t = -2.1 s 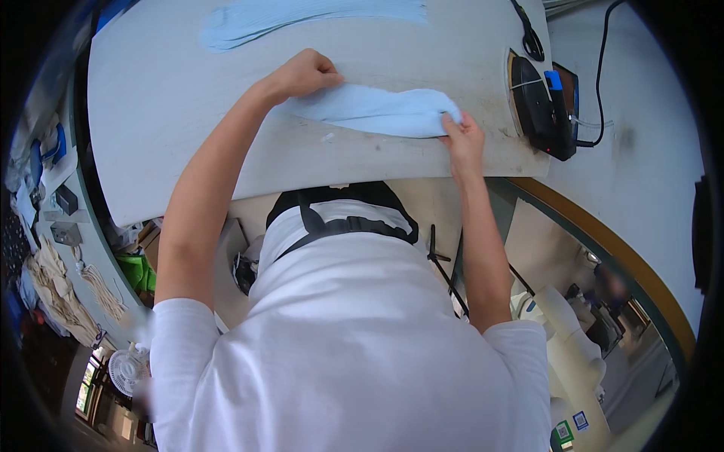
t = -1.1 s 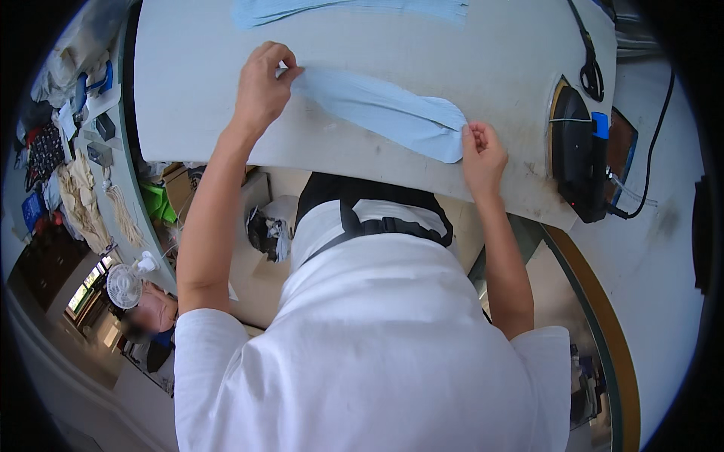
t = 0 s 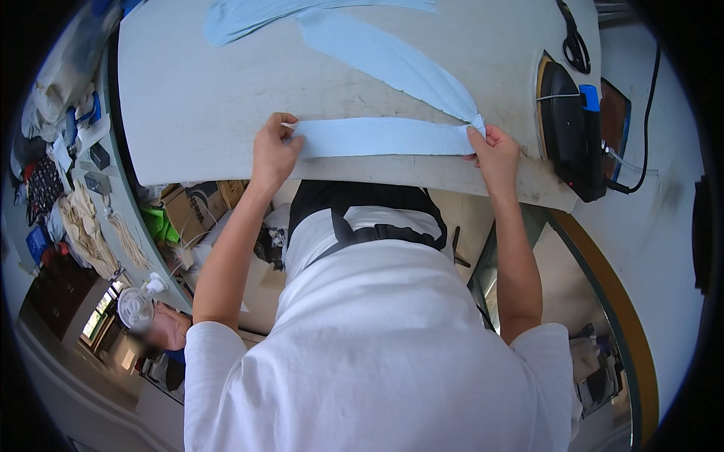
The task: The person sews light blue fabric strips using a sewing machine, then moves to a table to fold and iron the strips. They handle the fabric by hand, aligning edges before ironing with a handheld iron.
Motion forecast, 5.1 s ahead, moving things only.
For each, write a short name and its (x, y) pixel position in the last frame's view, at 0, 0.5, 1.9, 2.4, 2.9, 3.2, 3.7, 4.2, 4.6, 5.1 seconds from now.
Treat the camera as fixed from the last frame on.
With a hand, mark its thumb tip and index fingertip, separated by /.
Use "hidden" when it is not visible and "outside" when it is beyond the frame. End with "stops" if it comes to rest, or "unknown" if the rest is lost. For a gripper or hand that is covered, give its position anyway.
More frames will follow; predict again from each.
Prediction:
light blue fabric piece of two joined strips: (394, 66) (401, 68) (405, 82) (392, 80) (429, 92) (389, 85) (434, 89) (372, 81) (372, 80) (365, 77)
left hand: (297, 134)/(291, 123) (318, 41)/(299, 48) (296, 63)/(285, 59) (258, 57)/(252, 48) (404, 108)/(407, 99) (461, 120)/(458, 107) (417, 103)/(424, 91) (438, 99)/(435, 97) stops
right hand: (467, 127)/(465, 132) (475, 109)/(479, 112) (484, 111)/(492, 116) (482, 121)/(484, 111) (493, 130)/(497, 129) (477, 117)/(481, 118) (475, 114)/(479, 116) (474, 110)/(480, 114) (486, 115)/(490, 115) (474, 108)/(480, 111)

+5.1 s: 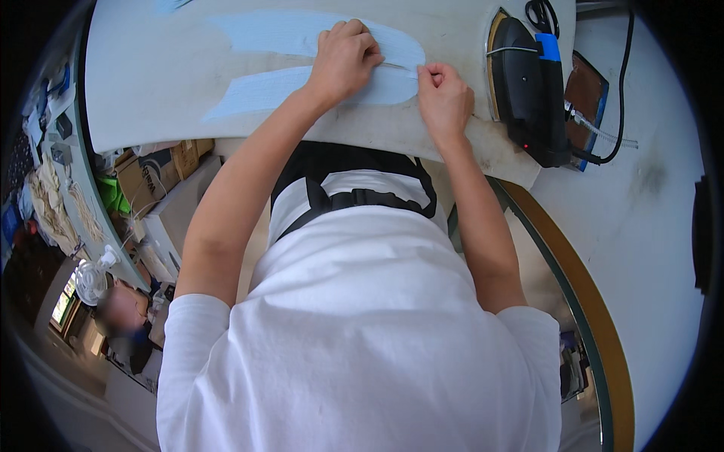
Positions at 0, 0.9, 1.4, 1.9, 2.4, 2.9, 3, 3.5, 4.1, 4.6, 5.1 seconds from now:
light blue fabric piece of two joined strips: (303, 36) (328, 41) (326, 44) (320, 48) (308, 48) (299, 46) (300, 46) (300, 47) (310, 49) (314, 47) (359, 48)
black steam iron with blue handle: (528, 86) (528, 86) (528, 86) (528, 86) (528, 86) (528, 86) (528, 86) (528, 86) (528, 86) (481, 122) (451, 128)
left hand: (375, 59)/(371, 56) (273, 56)/(284, 45) (237, 54)/(246, 39) (226, 39)/(223, 24) (379, 80)/(378, 62) (372, 63)/(367, 59) (373, 63)/(368, 60) (373, 65)/(373, 57) (365, 76)/(394, 66) (369, 75)/(397, 66) (357, 64)/(351, 54)
right hand: (420, 69)/(427, 74) (400, 71)/(401, 70) (402, 71)/(407, 70) (405, 67)/(409, 64) (418, 77)/(418, 72) (417, 69)/(421, 69) (418, 71)/(422, 71) (406, 68)/(418, 74) (515, 56)/(526, 53) (482, 103)/(498, 113) (444, 120)/(467, 127)

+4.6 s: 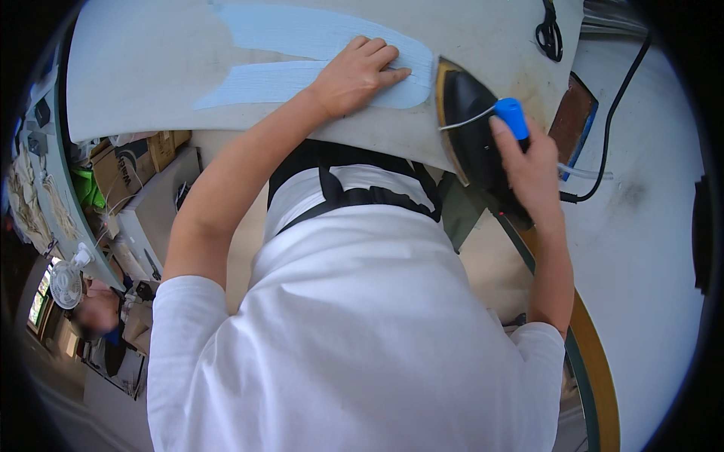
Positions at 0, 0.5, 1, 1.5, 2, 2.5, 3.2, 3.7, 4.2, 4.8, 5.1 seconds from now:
light blue fabric piece of two joined strips: (326, 40) (373, 47) (375, 50) (392, 46) (369, 46) (371, 42) (373, 36) (371, 37) (375, 35) (371, 34) (365, 32)
black steam iron with blue handle: (486, 136) (456, 137) (458, 137) (449, 124) (448, 122) (444, 120) (445, 120) (444, 120) (437, 118) (435, 118) (430, 116)
left hand: (377, 76)/(408, 70) (368, 63)/(364, 52) (364, 59)/(359, 56) (380, 65)/(376, 56) (351, 56)/(347, 53) (358, 53)/(350, 53) (343, 49)/(343, 41) (339, 46)/(335, 46) (349, 45)/(342, 47) (325, 43)/(317, 41) (321, 41)/(313, 41)
right hand: (494, 121)/(503, 129) (454, 131)/(471, 139) (459, 131)/(472, 139) (447, 126)/(469, 132) (448, 128)/(470, 134) (446, 123)/(465, 127) (441, 124)/(466, 128) (441, 125)/(464, 129) (437, 120)/(458, 123) (431, 123)/(460, 130) (428, 122)/(456, 130)

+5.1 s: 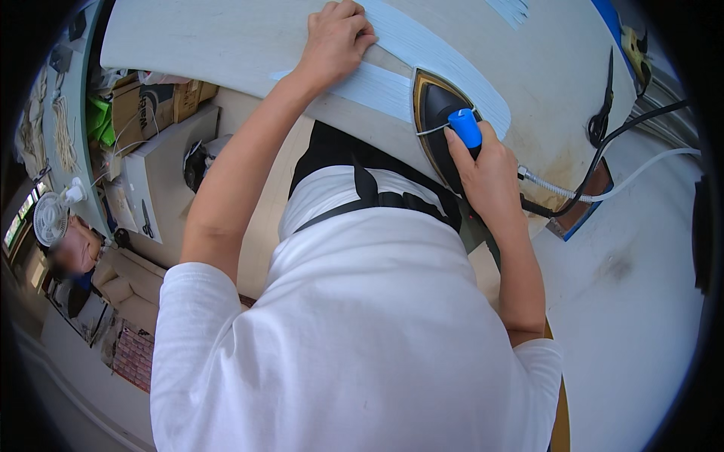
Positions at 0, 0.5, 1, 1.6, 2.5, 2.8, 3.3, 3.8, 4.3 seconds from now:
light blue fabric piece of two joined strips: (412, 43) (409, 42) (413, 40) (421, 58) (420, 48) (418, 47) (421, 45) (414, 43) (408, 39)
black steam iron with blue handle: (451, 130) (449, 128) (444, 123) (467, 142) (448, 128) (450, 129) (441, 124) (438, 122) (435, 116)
left hand: (370, 40)/(364, 38) (371, 38)/(361, 38) (377, 40)/(369, 39) (393, 60)/(392, 56) (392, 54)/(390, 50) (383, 50)/(378, 48) (388, 51)/(382, 49) (369, 41)/(365, 38) (369, 35)/(360, 35)
right hand: (449, 134)/(470, 147) (447, 133)/(469, 146) (442, 124)/(462, 136) (466, 143)/(480, 157) (443, 130)/(463, 140) (446, 131)/(465, 144) (438, 124)/(458, 135) (435, 124)/(457, 136) (431, 120)/(454, 137)

